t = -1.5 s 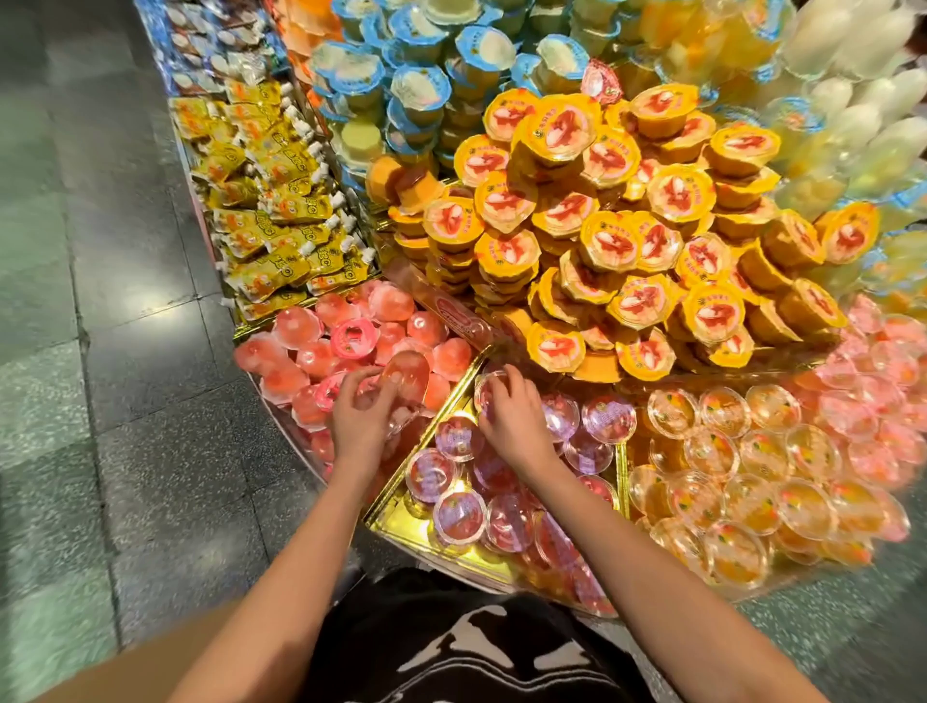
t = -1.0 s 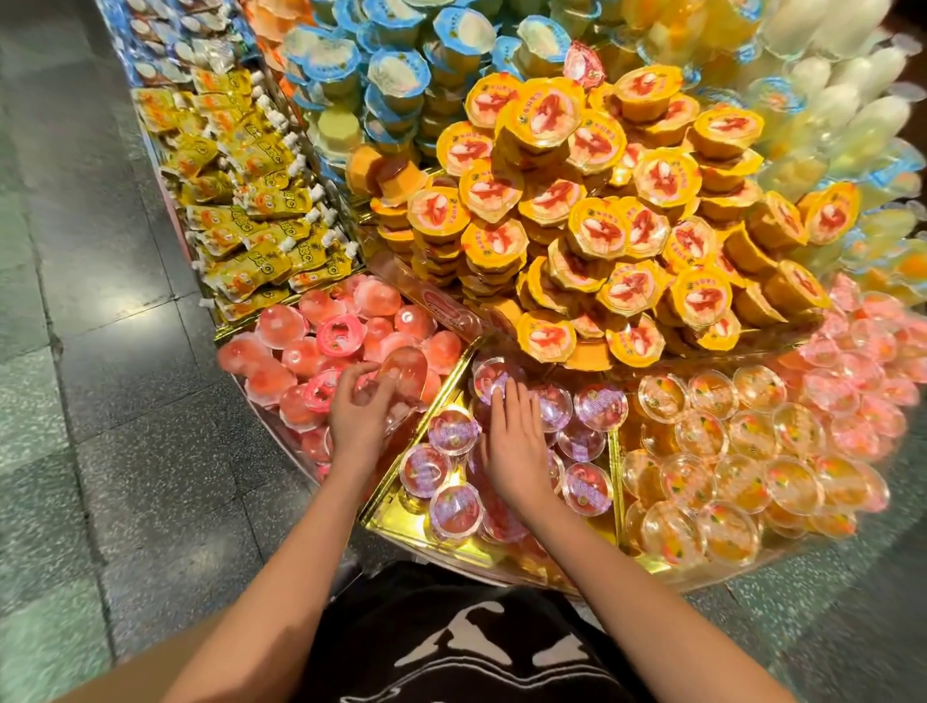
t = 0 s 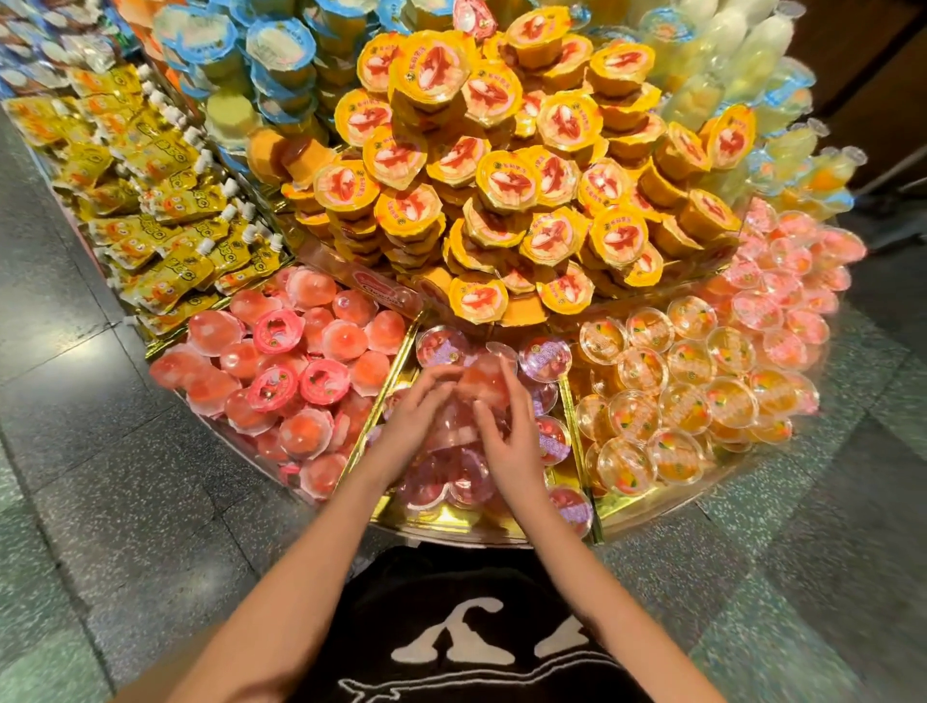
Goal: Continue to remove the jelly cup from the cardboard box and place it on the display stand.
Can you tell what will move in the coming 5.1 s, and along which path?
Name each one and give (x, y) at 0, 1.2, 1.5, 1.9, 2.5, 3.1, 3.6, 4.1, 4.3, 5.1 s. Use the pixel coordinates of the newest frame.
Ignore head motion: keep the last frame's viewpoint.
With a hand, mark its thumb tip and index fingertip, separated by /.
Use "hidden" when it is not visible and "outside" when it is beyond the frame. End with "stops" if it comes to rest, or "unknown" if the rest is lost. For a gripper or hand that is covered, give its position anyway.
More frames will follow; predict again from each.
purple-lidded jelly cup: (482, 383) (550, 399) (552, 400) (553, 402) (567, 408) (566, 405) (564, 408) (570, 408) (570, 409) hidden
purple-lidded jelly cup: (450, 423) (496, 436) (479, 426) (472, 421) (507, 422) (513, 417) (514, 419) (516, 419) (516, 419) hidden
left hand: (449, 387)/(464, 375) (523, 450)/(470, 385) (504, 439)/(474, 401) (489, 442)/(465, 400) (505, 443)/(495, 387) (510, 455)/(501, 398) (517, 456)/(505, 398) (505, 427)/(486, 387) (487, 447)/(461, 411) outside
right hand: (474, 399)/(499, 358) (532, 406)/(565, 377) (534, 411)/(563, 373) (533, 410)/(566, 365) (576, 401)/(591, 370) (567, 411)/(579, 380) (558, 425)/(573, 385) (551, 420)/(570, 388) (539, 432)/(552, 392) outside

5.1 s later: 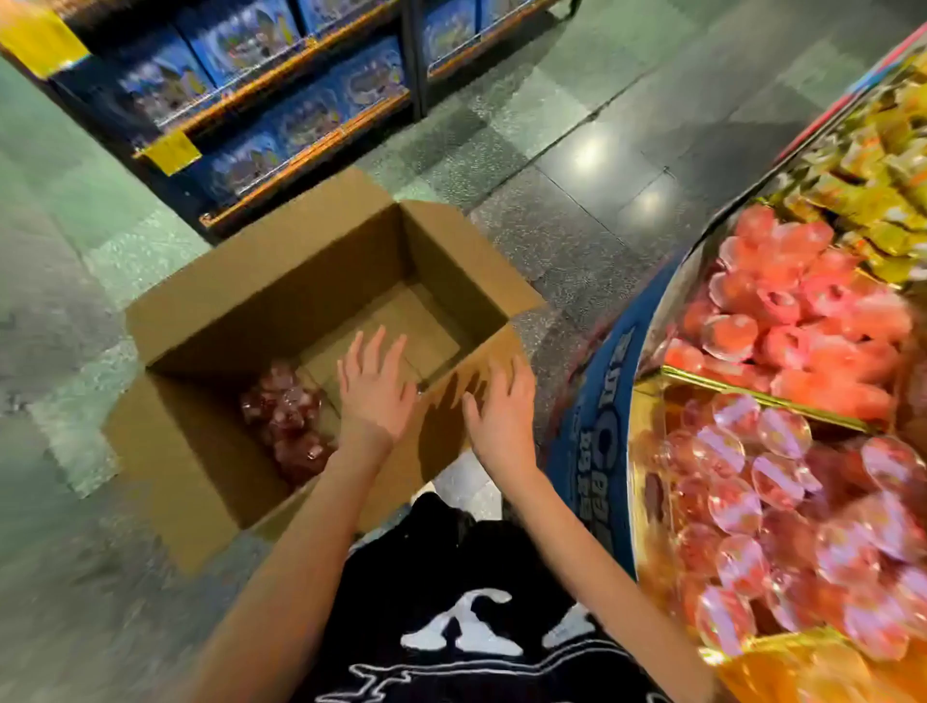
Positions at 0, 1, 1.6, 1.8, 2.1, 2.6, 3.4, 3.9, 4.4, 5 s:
purple-lidded jelly cup: hidden (393, 389) (398, 401) (396, 411) (404, 394) (395, 387) (389, 380) (358, 349) (366, 313) (606, 399)
purple-lidded jelly cup: hidden (330, 434) (349, 429) (352, 427) (349, 424) (362, 412) (343, 381) (295, 343) (276, 297) (512, 308)
purple-lidded jelly cup: hidden (369, 423) (369, 423) (369, 423) (369, 423) (385, 412) (365, 390) (324, 360) (309, 332) (527, 374)
left hand: (400, 380)/(390, 341) (328, 433)/(314, 426) (355, 422)/(339, 422) (359, 421)/(341, 418) (353, 423)/(338, 420) (367, 403)/(347, 411) (346, 363)/(338, 381) (306, 327)/(290, 339) (287, 280)/(272, 281) (547, 322)/(511, 278)
right hand: (463, 393)/(487, 365) (380, 405)/(380, 369) (390, 420)/(384, 396) (394, 428)/(385, 406) (394, 404)/(401, 392) (381, 395)/(387, 384) (376, 375)/(387, 371) (348, 343)/(367, 339) (346, 322)/(381, 297) (562, 398)/(608, 382)

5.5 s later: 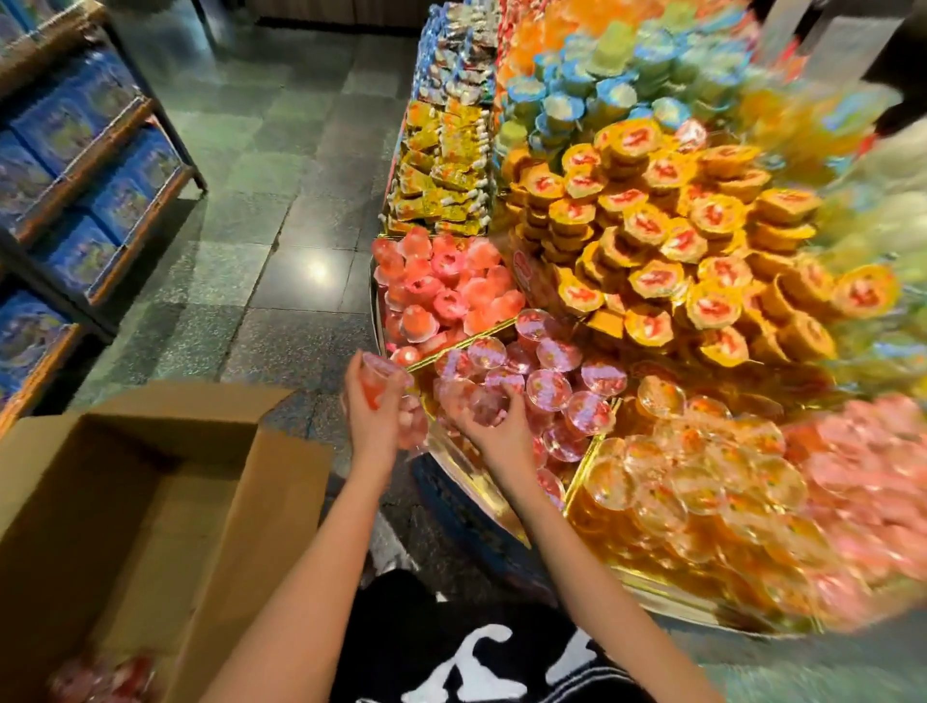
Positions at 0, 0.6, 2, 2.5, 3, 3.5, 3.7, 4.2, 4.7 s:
purple-lidded jelly cup: (485, 404) (503, 346) (522, 353) stops
purple-lidded jelly cup: (458, 397) hidden (559, 361) (557, 366) (554, 388) stops
purple-lidded jelly cup: (380, 377) (422, 305) (453, 307) (470, 318) (515, 367) (524, 380) (535, 391) (545, 419) (533, 446)
purple-lidded jelly cup: (408, 423) (434, 314) (451, 316) (454, 331) (465, 355) (471, 367) (468, 356) (486, 336) (504, 337)
left hand: (397, 372)/(361, 349) (443, 278)/(419, 258) (465, 278)/(449, 256) (479, 291)/(475, 266) (504, 332)/(524, 311) (517, 333)/(536, 316) (505, 321)/(507, 314) (499, 338)/(500, 298) (520, 333)/(517, 306)
right hand: (447, 409)/(496, 383) (487, 353)/(505, 337) (501, 357)/(531, 349) (538, 347)/(559, 351) (489, 340)/(534, 317) (496, 346)/(536, 333) (508, 344)/(550, 344) (520, 366)/(565, 366) (512, 381)/(558, 393)

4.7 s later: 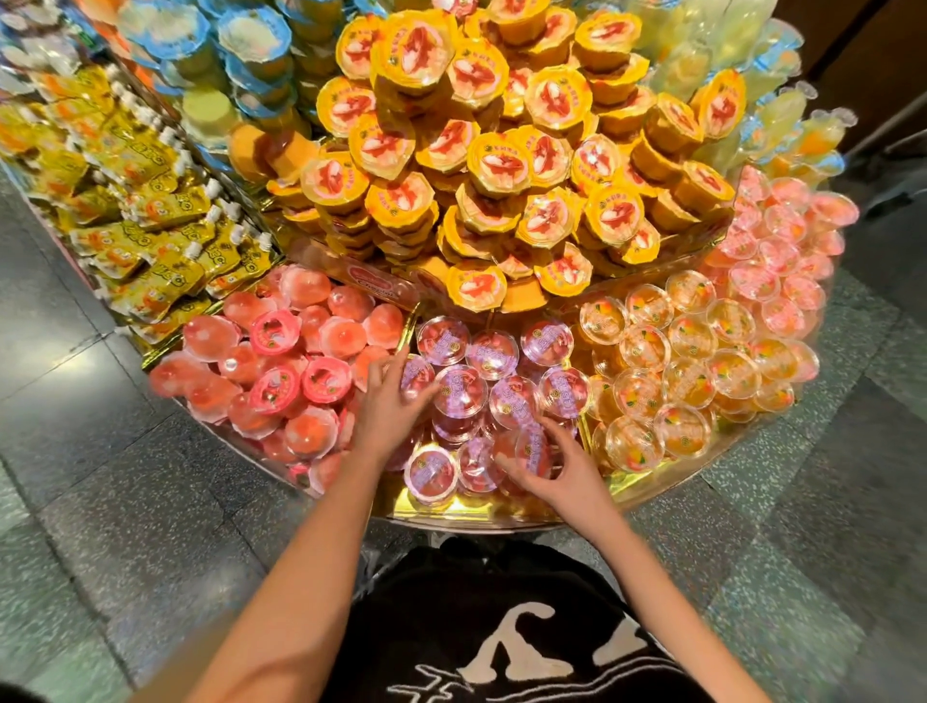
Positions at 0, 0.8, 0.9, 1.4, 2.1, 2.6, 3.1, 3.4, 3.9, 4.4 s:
purple-lidded jelly cup: (523, 449) (514, 456) (508, 455) (409, 437) (398, 426) (402, 421) (416, 418) (416, 418) hidden hidden
left hand: (444, 382)/(405, 342) (435, 375)/(398, 337) (426, 373)/(393, 339) (348, 405)/(325, 374) (328, 428)/(305, 398) (339, 429)/(318, 398) (325, 571)/(281, 548) outside outside outside
right hand: (500, 461)/(533, 412) (487, 472)/(511, 413) (482, 471)/(504, 411) (391, 464)/(398, 393) (374, 458)/(383, 417) (382, 462)/(398, 413) (377, 528)/(369, 475) outside outside outside

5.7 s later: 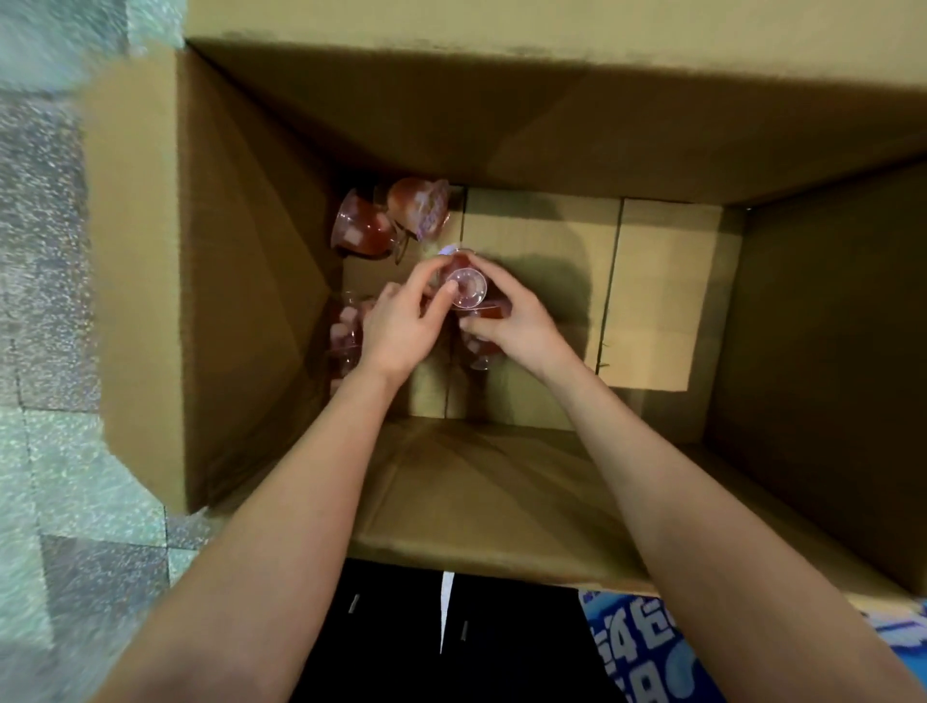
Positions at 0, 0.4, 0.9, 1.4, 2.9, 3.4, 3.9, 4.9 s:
purple-lidded jelly cup: (484, 330) (532, 344) (758, 620) hidden outside outside outside hidden
purple-lidded jelly cup: (462, 284) (504, 261) hidden hidden hidden hidden outside outside
purple-lidded jelly cup: (420, 297) (435, 281) (542, 507) hidden outside outside outside outside
left hand: (451, 282)/(448, 259) (495, 252)/(488, 207) unknown
right hand: (463, 330)/(467, 258) (501, 343)/(513, 235) unknown

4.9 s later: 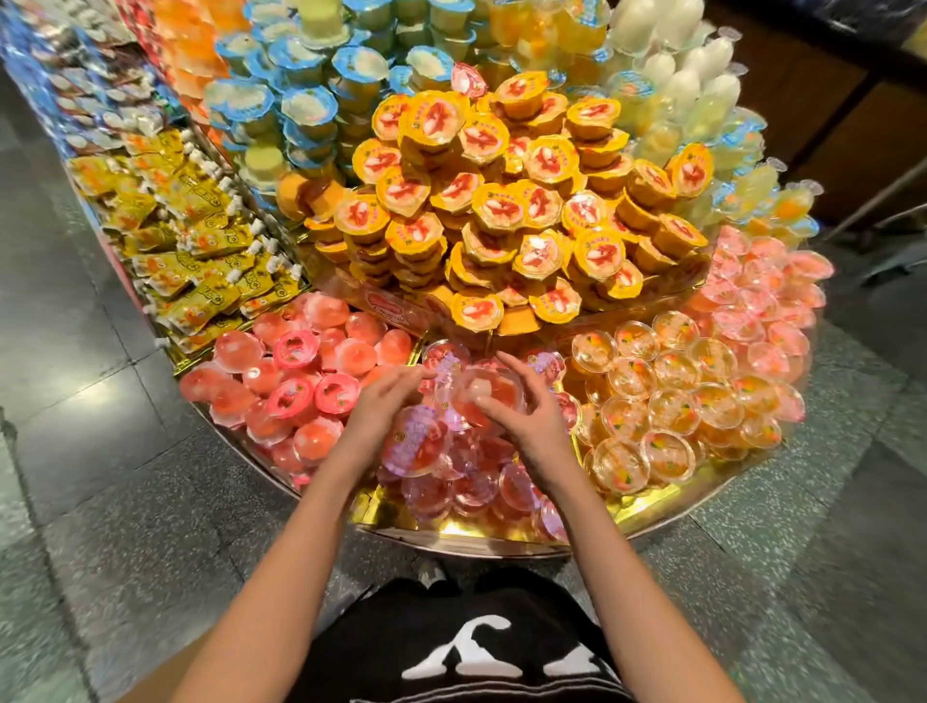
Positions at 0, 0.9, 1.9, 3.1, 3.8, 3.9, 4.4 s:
purple-lidded jelly cup: (488, 393) (495, 477) (503, 469) hidden hidden hidden hidden
purple-lidded jelly cup: (413, 441) (407, 405) (445, 403) (410, 435) stops
left hand: (419, 369)/(439, 376) (403, 390)/(412, 368) (472, 415)/(446, 367) (582, 485)/(546, 425) (583, 479)/(547, 449) (584, 483)/(548, 448) (536, 490)/(491, 454)
right hand: (476, 399)/(496, 358) (480, 500)/(486, 458) (513, 469)/(547, 443) (652, 454)/(660, 423) (635, 452)/(635, 423) (635, 454)/(634, 426) (608, 488)/(605, 453)

